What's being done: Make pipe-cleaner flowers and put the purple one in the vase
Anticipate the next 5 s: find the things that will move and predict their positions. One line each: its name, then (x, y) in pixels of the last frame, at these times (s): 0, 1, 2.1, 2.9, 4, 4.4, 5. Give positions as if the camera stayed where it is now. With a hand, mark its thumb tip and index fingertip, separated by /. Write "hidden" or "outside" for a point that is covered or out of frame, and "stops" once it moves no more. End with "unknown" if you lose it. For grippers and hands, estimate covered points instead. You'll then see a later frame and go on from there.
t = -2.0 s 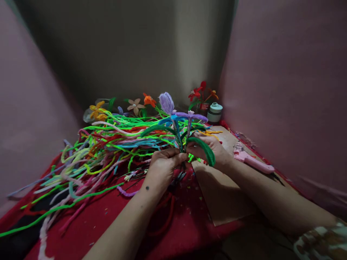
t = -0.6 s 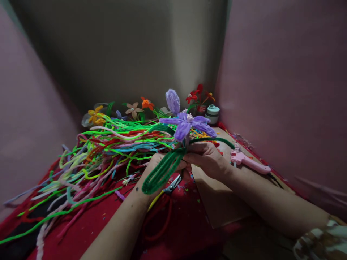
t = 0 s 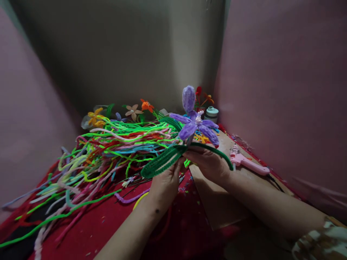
purple and blue pipe-cleaner flower bunch: (190, 134) (191, 132) (194, 130) (192, 131) (188, 129) stops
left hand: (182, 160)/(186, 168) (183, 163)/(187, 152) (184, 159)/(185, 158) (183, 155)/(183, 157) (180, 154)/(178, 152) (183, 155)/(181, 154) (183, 161)/(182, 155)
right hand: (183, 154)/(179, 153) (184, 151)/(184, 155) (185, 156)/(182, 154) (183, 155)/(180, 161) (180, 154)/(177, 161) (182, 153)/(177, 151) (182, 153)/(179, 153)

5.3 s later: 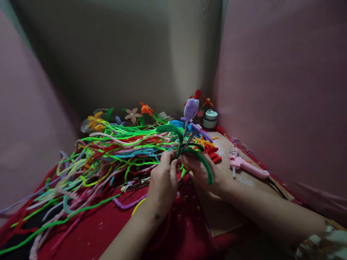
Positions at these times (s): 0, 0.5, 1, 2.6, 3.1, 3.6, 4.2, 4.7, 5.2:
left hand: (179, 161)/(181, 160) (182, 159)/(175, 161) (183, 160)/(184, 164) (181, 163)/(183, 171) (185, 163)/(187, 172) (183, 168)/(186, 168) (187, 163)/(189, 172) (182, 165)/(181, 169) (185, 161)/(186, 172)
right hand: (180, 158)/(174, 158) (183, 155)/(178, 154) (181, 158)/(177, 164) (179, 160)/(179, 164) (184, 157)/(177, 158) (183, 154)/(180, 162) (184, 158)/(180, 167) (183, 157)/(179, 157) unknown

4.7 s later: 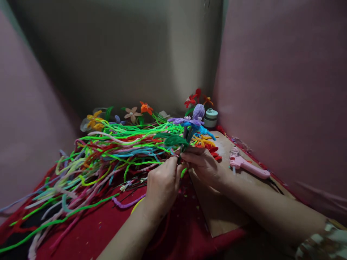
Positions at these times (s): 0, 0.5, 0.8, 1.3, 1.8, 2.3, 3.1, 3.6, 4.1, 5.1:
purple and blue pipe-cleaner flower bunch: (188, 134) (187, 132) (192, 134) (187, 132) (188, 135) (189, 132) (188, 131) (192, 132) (177, 127) (191, 146)
left hand: (181, 165)/(180, 169) (184, 161)/(185, 172) (184, 165)/(185, 172) (185, 165)/(190, 176) (180, 165)/(182, 170) (182, 161)/(185, 170) (183, 159)/(183, 170) (185, 164)/(186, 163) (179, 158)/(181, 166) (175, 160)/(176, 166)

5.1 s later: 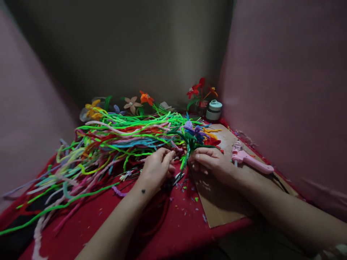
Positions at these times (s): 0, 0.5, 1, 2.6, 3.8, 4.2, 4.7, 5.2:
purple and blue pipe-cleaner flower bunch: (191, 138) (192, 137) (190, 137) (189, 137) (193, 140) (193, 140) (190, 141) (182, 134)
scissors with red and yellow handles: (167, 190) (163, 192) hidden (155, 180) (149, 178) stops
tape roll with white perforated core: hidden hidden hidden hidden (206, 177) (212, 182) (214, 184) (216, 186)
left hand: (174, 152)/(175, 158) (154, 203)/(157, 202) unknown
right hand: (193, 157)/(193, 163) (195, 156)/(192, 160) (195, 156)/(194, 162) (195, 158)/(196, 163) (201, 184)/(192, 163) (211, 190)/(202, 173) (200, 182)/(202, 182) (190, 164)/(187, 163)

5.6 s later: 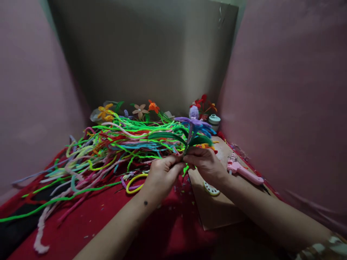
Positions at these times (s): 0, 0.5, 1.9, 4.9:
purple and blue pipe-cleaner flower bunch: (190, 133) (186, 124) (180, 128) (191, 146)
left hand: (185, 164)/(186, 171) (179, 155)/(176, 162) (185, 140)/(182, 141) (183, 154)/(187, 155)
right hand: (183, 158)/(184, 162) (177, 150)/(176, 153) (183, 153)/(184, 161) (195, 142)/(192, 148)

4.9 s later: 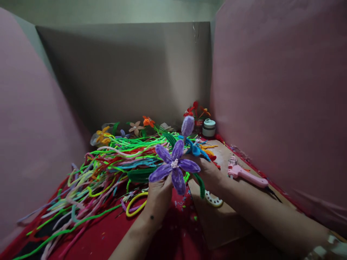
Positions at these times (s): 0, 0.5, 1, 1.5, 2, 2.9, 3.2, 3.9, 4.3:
purple and blue pipe-cleaner flower bunch: (180, 160) (176, 155) (175, 152) (177, 156) (167, 145) (174, 151) (182, 132) (182, 105) (165, 110)
left hand: (176, 168)/(181, 168) (177, 170)/(174, 182) (178, 167)/(176, 181) (179, 171)/(178, 178) (172, 163)/(168, 165) (175, 167)/(172, 170) (168, 162)/(162, 156) (189, 185)/(193, 188) (189, 188)/(191, 190)
right hand: (182, 156)/(181, 163) (180, 164)/(184, 167) (180, 163)/(183, 167) (181, 160)/(185, 165) (183, 158)/(179, 159) (182, 140)/(183, 135) (183, 117)/(186, 113) (178, 86)/(183, 82) (164, 99)/(166, 94)

